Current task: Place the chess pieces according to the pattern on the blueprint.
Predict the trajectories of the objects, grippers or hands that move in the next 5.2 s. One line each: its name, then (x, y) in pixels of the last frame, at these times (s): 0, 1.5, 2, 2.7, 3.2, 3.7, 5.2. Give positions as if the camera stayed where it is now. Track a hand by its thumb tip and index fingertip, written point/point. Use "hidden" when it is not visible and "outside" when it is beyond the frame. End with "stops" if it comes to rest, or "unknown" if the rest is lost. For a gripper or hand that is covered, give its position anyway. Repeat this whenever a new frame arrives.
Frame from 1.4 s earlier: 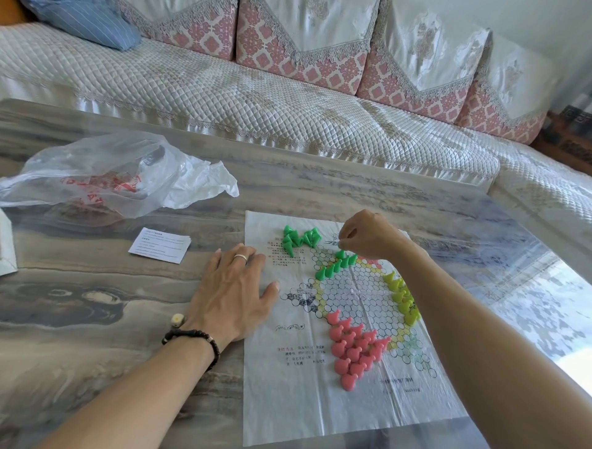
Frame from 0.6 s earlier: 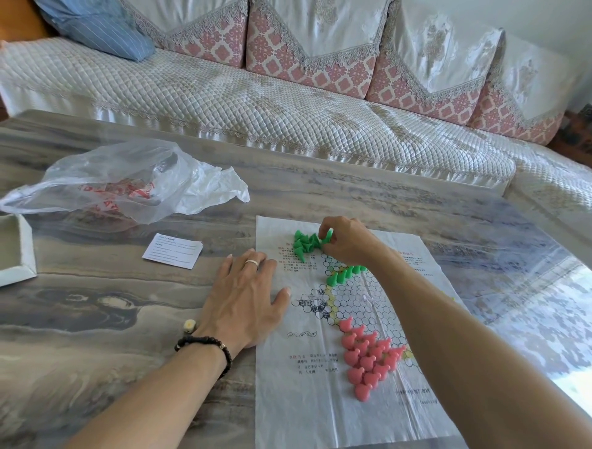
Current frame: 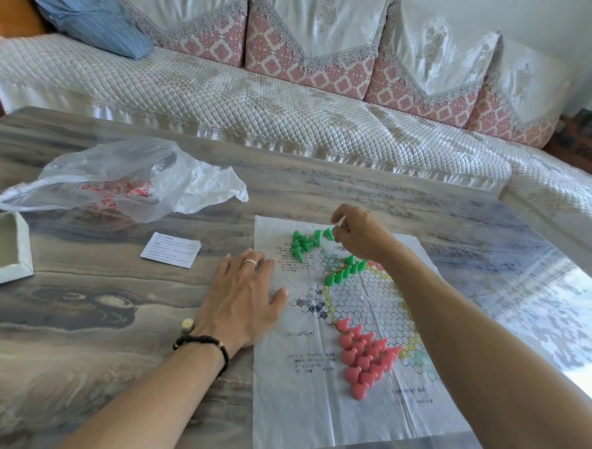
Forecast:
green cone game piece: (329, 233) (343, 263) stops
green cone game piece: (317, 235) (317, 235) (329, 235) (343, 217) (341, 232) (341, 256) (336, 268)
right hand: (336, 228)/(333, 224) (348, 251)/(337, 250) (329, 230)/(329, 223) (346, 215)/(339, 216) (350, 229)/(344, 230) (343, 247)/(338, 249) (326, 221)/(326, 220)

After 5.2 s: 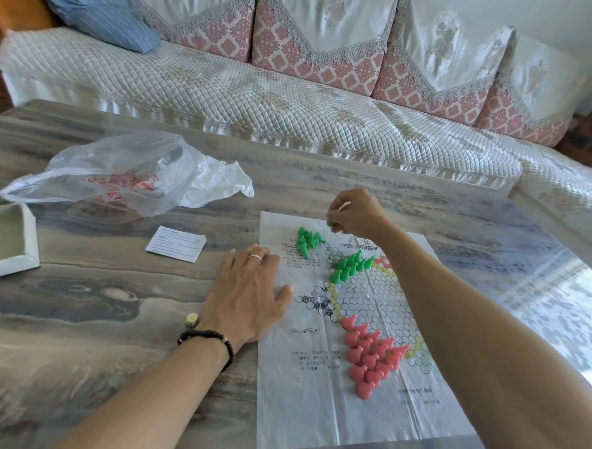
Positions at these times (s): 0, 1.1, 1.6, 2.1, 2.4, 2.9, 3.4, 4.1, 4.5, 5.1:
green cone game piece: (331, 223) (332, 250) (333, 267) stops
green cone game piece: hidden hidden hidden hidden (300, 242) (328, 230) (350, 238) (345, 253) stops
green cone game piece: hidden hidden hidden hidden hidden hidden (326, 231) (326, 231) (326, 231) (334, 214)
right hand: (332, 217)/(333, 216) (336, 243)/(337, 245) (336, 261)/(332, 260) (317, 241)/(318, 246) (303, 246)/(302, 242) (336, 227)/(333, 227) (354, 231)/(351, 233) (347, 244)/(345, 245) (330, 221)/(332, 220) (337, 216)/(334, 219)

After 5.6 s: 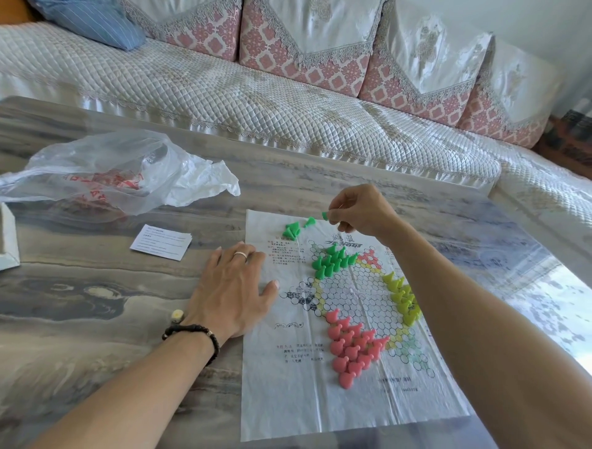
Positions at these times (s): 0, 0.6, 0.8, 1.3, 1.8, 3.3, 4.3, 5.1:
green cone game piece: (326, 216) (324, 241) (324, 250) stops
green cone game piece: (310, 221) (310, 221) (310, 221) (310, 221) (310, 221) (316, 254) stops
green cone game piece: (290, 234) (290, 234) (290, 234) (290, 234) (290, 234) (290, 234) (288, 229) (320, 235)
right hand: (330, 216)/(332, 214) (328, 233)/(324, 234) (328, 241)/(322, 242) (328, 226)/(321, 226) (317, 220)/(303, 220) (318, 247)/(316, 246) (285, 231)/(283, 224) (323, 234)/(321, 230)

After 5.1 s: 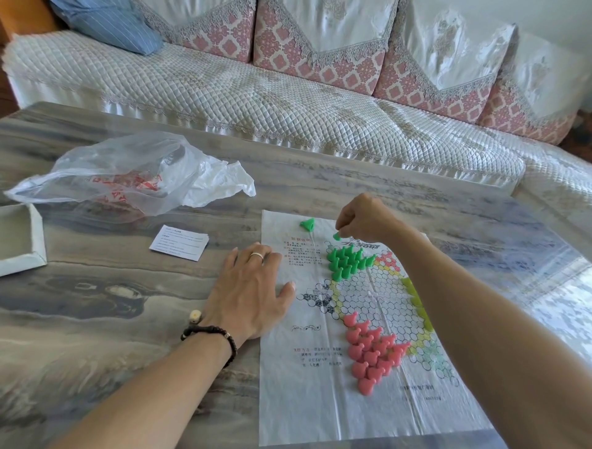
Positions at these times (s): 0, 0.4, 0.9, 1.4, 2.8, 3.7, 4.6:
green cone game piece: (309, 227) (309, 227) (309, 227) (309, 227) (331, 226) (331, 247) (331, 250)
right hand: (339, 235)/(338, 231) (340, 235)/(336, 238) (344, 235)/(339, 237) (339, 234)/(342, 236) (328, 221)/(327, 220) (335, 237)/(328, 238) (311, 209)/(308, 205)

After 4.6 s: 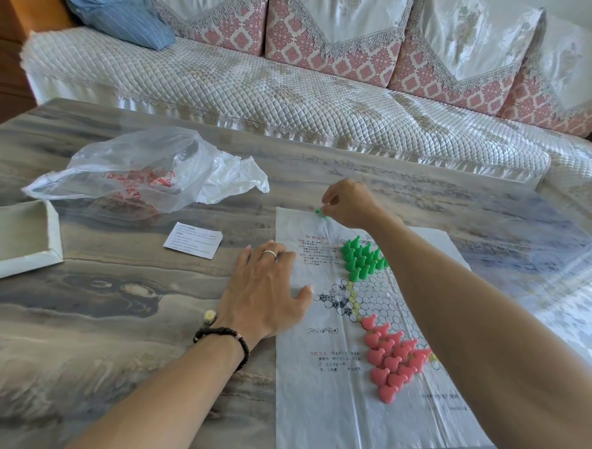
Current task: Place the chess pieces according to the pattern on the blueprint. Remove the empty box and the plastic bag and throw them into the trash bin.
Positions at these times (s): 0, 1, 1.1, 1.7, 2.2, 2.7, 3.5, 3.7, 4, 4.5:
small white paper card: (193, 241) (193, 241) (193, 241) (193, 241) (193, 241) (193, 241) (193, 241) (185, 240) (179, 250) (41, 211)
small cream die: (210, 317) (210, 317) (210, 317) (210, 317) (210, 317) (210, 317) (209, 313) (180, 306) (61, 262) (10, 256)
green cone game piece: (322, 212) (350, 225) (352, 230) (347, 240) stops
left hand: (311, 282)/(297, 248) (303, 288)/(300, 253) (302, 287)/(299, 254) (300, 289)/(297, 259) (301, 287)/(297, 252) (308, 283)/(296, 250) (220, 320)/(210, 316) (186, 311)/(181, 309) (63, 264)/(70, 259) outside/(7, 282)
right hand: (327, 206)/(324, 202) (353, 216)/(349, 218) (353, 222)/(351, 223) (353, 229)/(344, 229) (351, 231)/(341, 228) (332, 221)/(327, 225) (206, 250)/(224, 243) (200, 244)/(209, 238) (199, 245)/(201, 243) (84, 196)/(80, 194)

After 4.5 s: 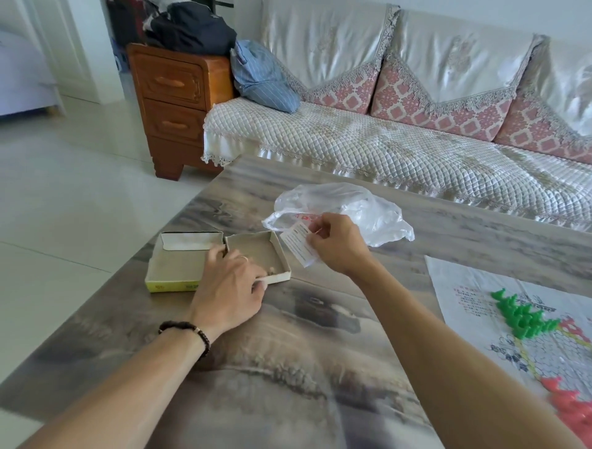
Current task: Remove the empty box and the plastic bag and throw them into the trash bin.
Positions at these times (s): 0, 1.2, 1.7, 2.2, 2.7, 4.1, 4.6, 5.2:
small white paper card: (300, 243) (263, 286) hidden hidden hidden hidden hidden hidden
yellow printed box lid: (183, 263) (253, 232) (264, 268) (265, 268) (269, 283) (272, 316) (228, 273) (213, 213)
left hand: (264, 275)/(264, 288) (228, 221)/(250, 204) (230, 255)/(233, 250) (248, 244)/(250, 244) (260, 249)/(249, 260) (263, 291)/(244, 276) (217, 290)/(223, 255) (203, 228)/(210, 204)
right hand: (312, 234)/(310, 232) (283, 223)/(270, 229) (279, 247)/(283, 268) (283, 249)/(285, 269) (269, 254)/(287, 266) (278, 286)/(294, 288) (230, 310)/(239, 268) (215, 238)/(233, 206)

